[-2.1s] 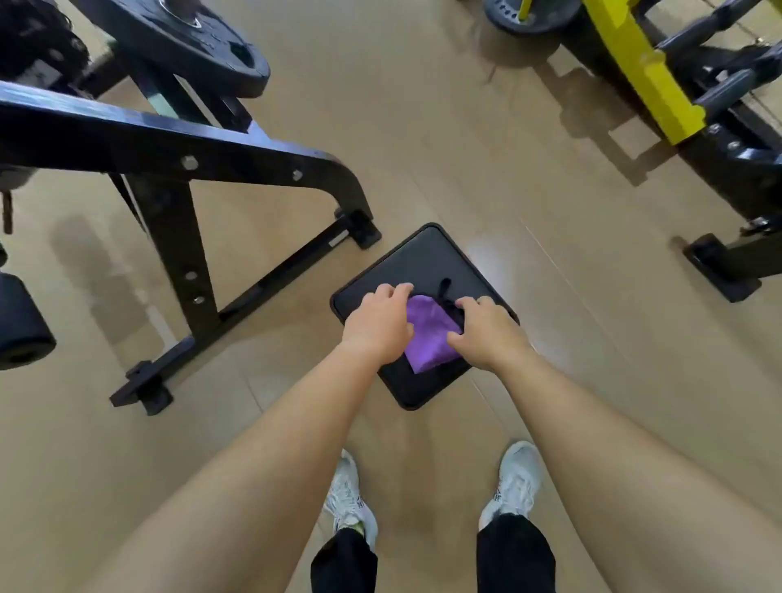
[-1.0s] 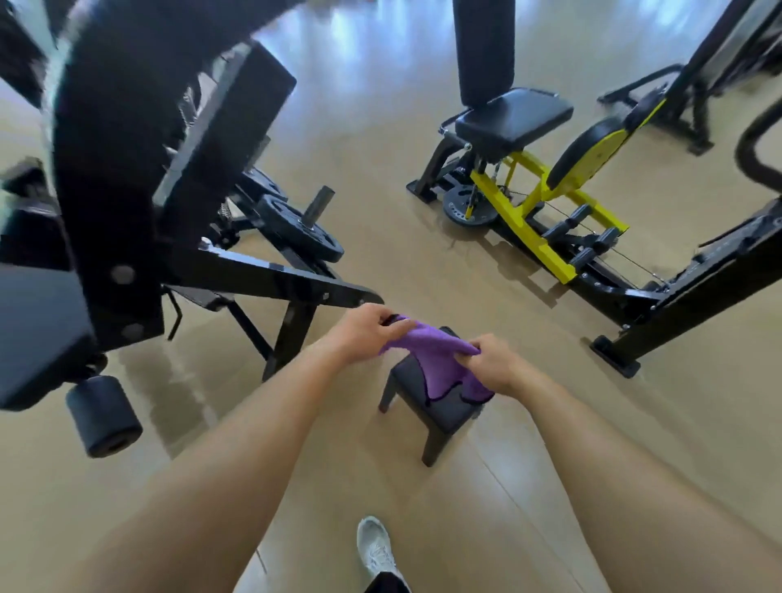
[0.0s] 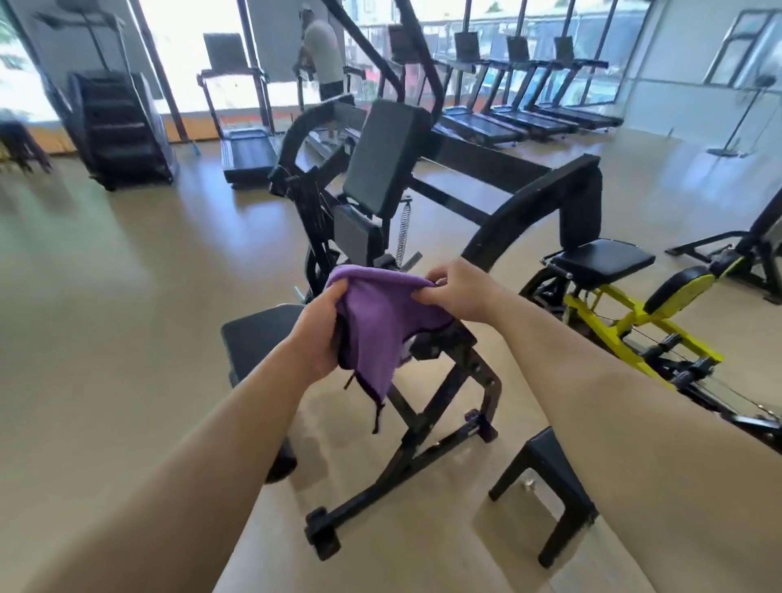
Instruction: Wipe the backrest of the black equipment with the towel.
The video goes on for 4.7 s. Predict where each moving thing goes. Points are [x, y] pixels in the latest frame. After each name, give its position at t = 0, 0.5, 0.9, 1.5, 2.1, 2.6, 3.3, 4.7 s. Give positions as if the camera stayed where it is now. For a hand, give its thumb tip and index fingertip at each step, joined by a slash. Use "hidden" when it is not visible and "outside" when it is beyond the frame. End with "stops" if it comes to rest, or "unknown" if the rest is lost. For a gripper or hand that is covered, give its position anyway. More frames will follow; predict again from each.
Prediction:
purple and dark gray towel: [380, 325] [235, 277] [262, 213] [314, 178] [343, 168] [390, 130] [394, 120] [410, 120]
left hand: [347, 277]/[371, 292] [237, 249]/[248, 258] [261, 194]/[265, 188] [311, 178]/[318, 176] [343, 138]/[350, 146] [406, 119]/[409, 121] [404, 115]/[396, 93] [417, 124]/[423, 110]
right hand: [411, 293]/[417, 299] [257, 266]/[274, 239] [271, 214]/[275, 195] [324, 169]/[323, 167] [409, 118]/[411, 114] [431, 111]/[436, 109] [430, 111]/[436, 121] [430, 114]/[436, 121]

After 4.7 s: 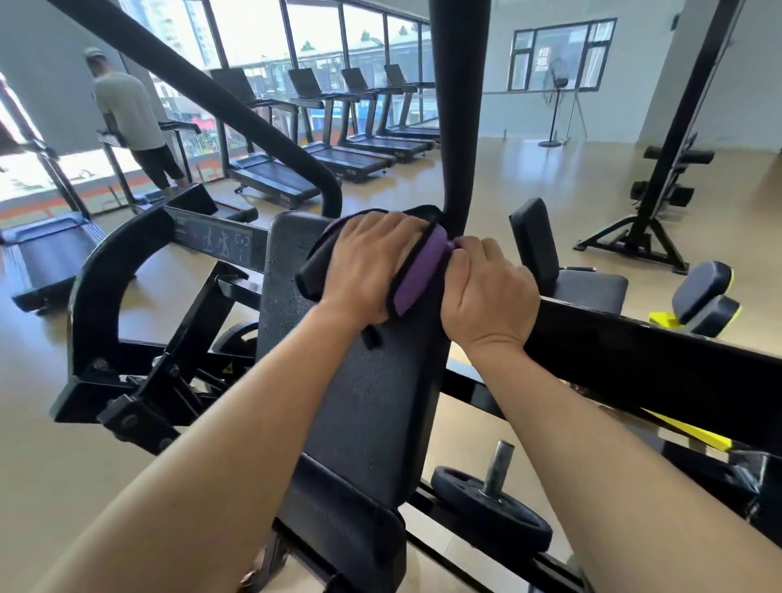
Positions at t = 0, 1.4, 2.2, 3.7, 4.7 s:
purple and dark gray towel: [393, 259] [331, 331] [284, 365] [271, 370] [263, 355]
left hand: [417, 269]/[419, 231] [384, 377]/[357, 291] [317, 401]/[261, 347] [288, 385]/[245, 361] [264, 342]/[266, 347]
right hand: [461, 248]/[460, 250] [409, 249]/[397, 226] [347, 243]/[368, 223] stops

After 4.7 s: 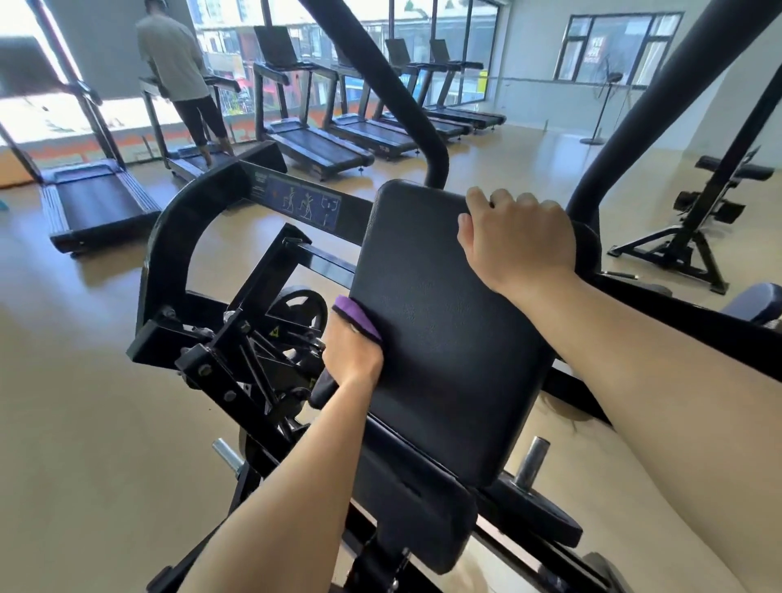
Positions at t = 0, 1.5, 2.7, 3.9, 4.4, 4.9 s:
purple and dark gray towel: [351, 323] [361, 248] [424, 213] [533, 249] [544, 289] [522, 329]
left hand: [357, 310]/[352, 315] [409, 180]/[413, 183] [534, 201]/[517, 162] [504, 267]/[496, 217] [486, 304]/[496, 254] [463, 349]/[482, 297]
right hand: [469, 216]/[487, 197] [453, 204]/[477, 204] [525, 164]/[516, 138] [579, 248]/[581, 215] [547, 288]/[603, 258] [528, 335]/[583, 306]

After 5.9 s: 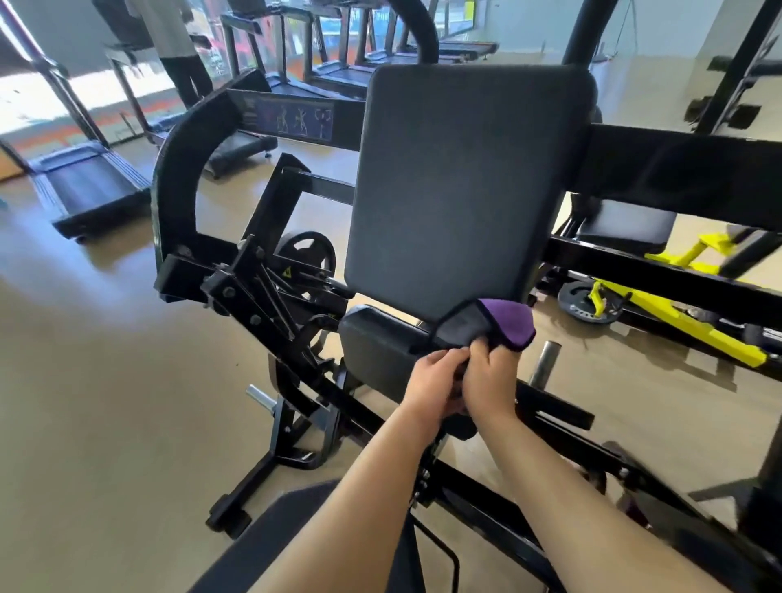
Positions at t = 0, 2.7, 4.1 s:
purple and dark gray towel: [485, 326] [337, 270] [409, 311]
left hand: [470, 353]/[477, 362] [347, 268]/[356, 260] [462, 318]/[462, 303]
right hand: [479, 337]/[479, 335] [451, 249]/[439, 206] [454, 246]/[447, 206]

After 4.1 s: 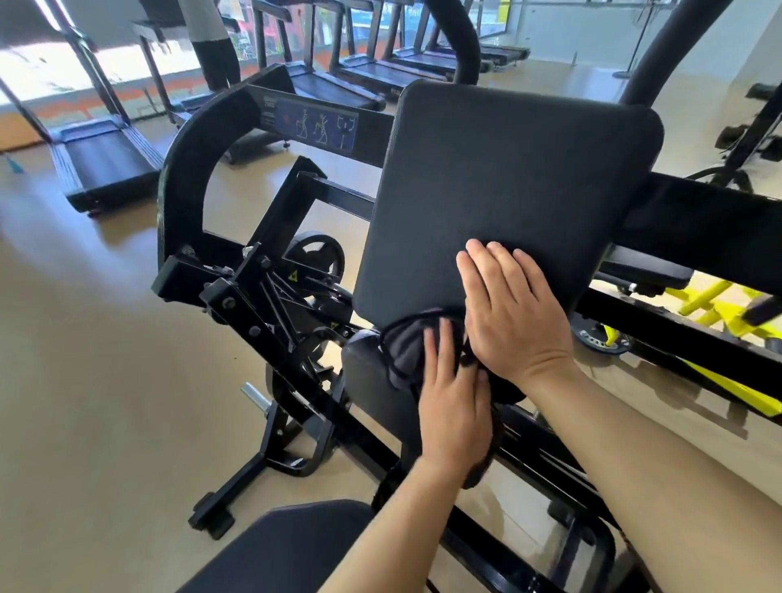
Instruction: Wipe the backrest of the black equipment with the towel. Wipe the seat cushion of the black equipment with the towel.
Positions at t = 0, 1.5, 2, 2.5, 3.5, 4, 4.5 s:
purple and dark gray towel: [419, 351] [348, 313] [394, 367] [428, 372] [375, 340] [379, 368] [446, 417]
left hand: [476, 367]/[477, 348] [329, 309]/[337, 303] [421, 384]/[426, 377] [430, 386]/[427, 373] [358, 332]/[366, 338] [405, 338]/[411, 324] [413, 378]/[421, 392]
right hand: [476, 290]/[472, 245] [533, 413]/[518, 418] [502, 470]/[486, 463] [494, 465]/[484, 460] [489, 460]/[485, 462] [488, 461]/[484, 467] [500, 468]/[490, 462]

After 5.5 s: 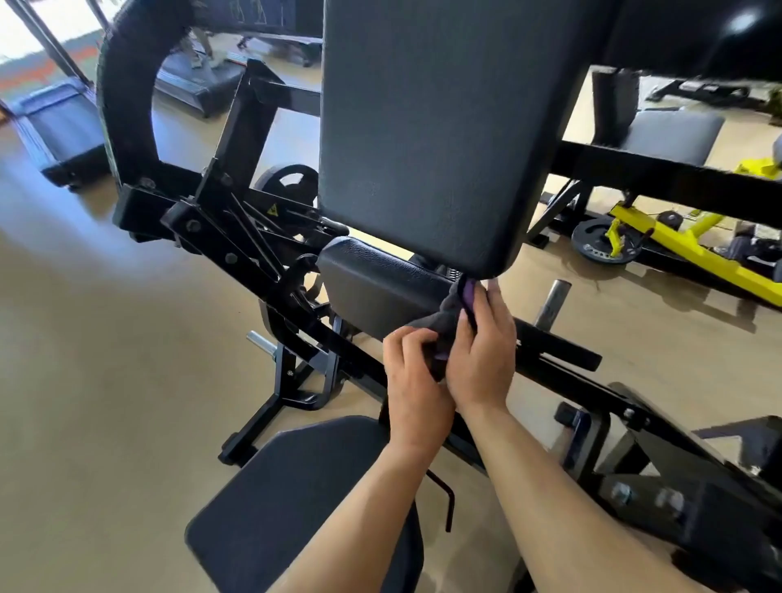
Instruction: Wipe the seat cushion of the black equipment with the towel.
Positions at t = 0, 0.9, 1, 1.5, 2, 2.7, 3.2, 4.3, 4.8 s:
purple and dark gray towel: [446, 320] [455, 340] [453, 354] [439, 370] [422, 346] [408, 333] [379, 319] [339, 298] [412, 359]
left hand: [452, 363]/[441, 337] [453, 347]/[451, 367] [450, 361]/[444, 379] [435, 368]/[437, 374] [444, 356]/[428, 338] [411, 326]/[408, 322] [380, 312]/[378, 309] [322, 285]/[326, 284] [392, 343]/[394, 340]
right hand: [466, 311]/[473, 281] [472, 338]/[496, 307] [470, 355]/[497, 322] [453, 372]/[470, 355] [457, 362]/[446, 364] [465, 314]/[448, 303] [386, 278]/[371, 263] [361, 266]/[340, 249] [364, 268]/[342, 252]

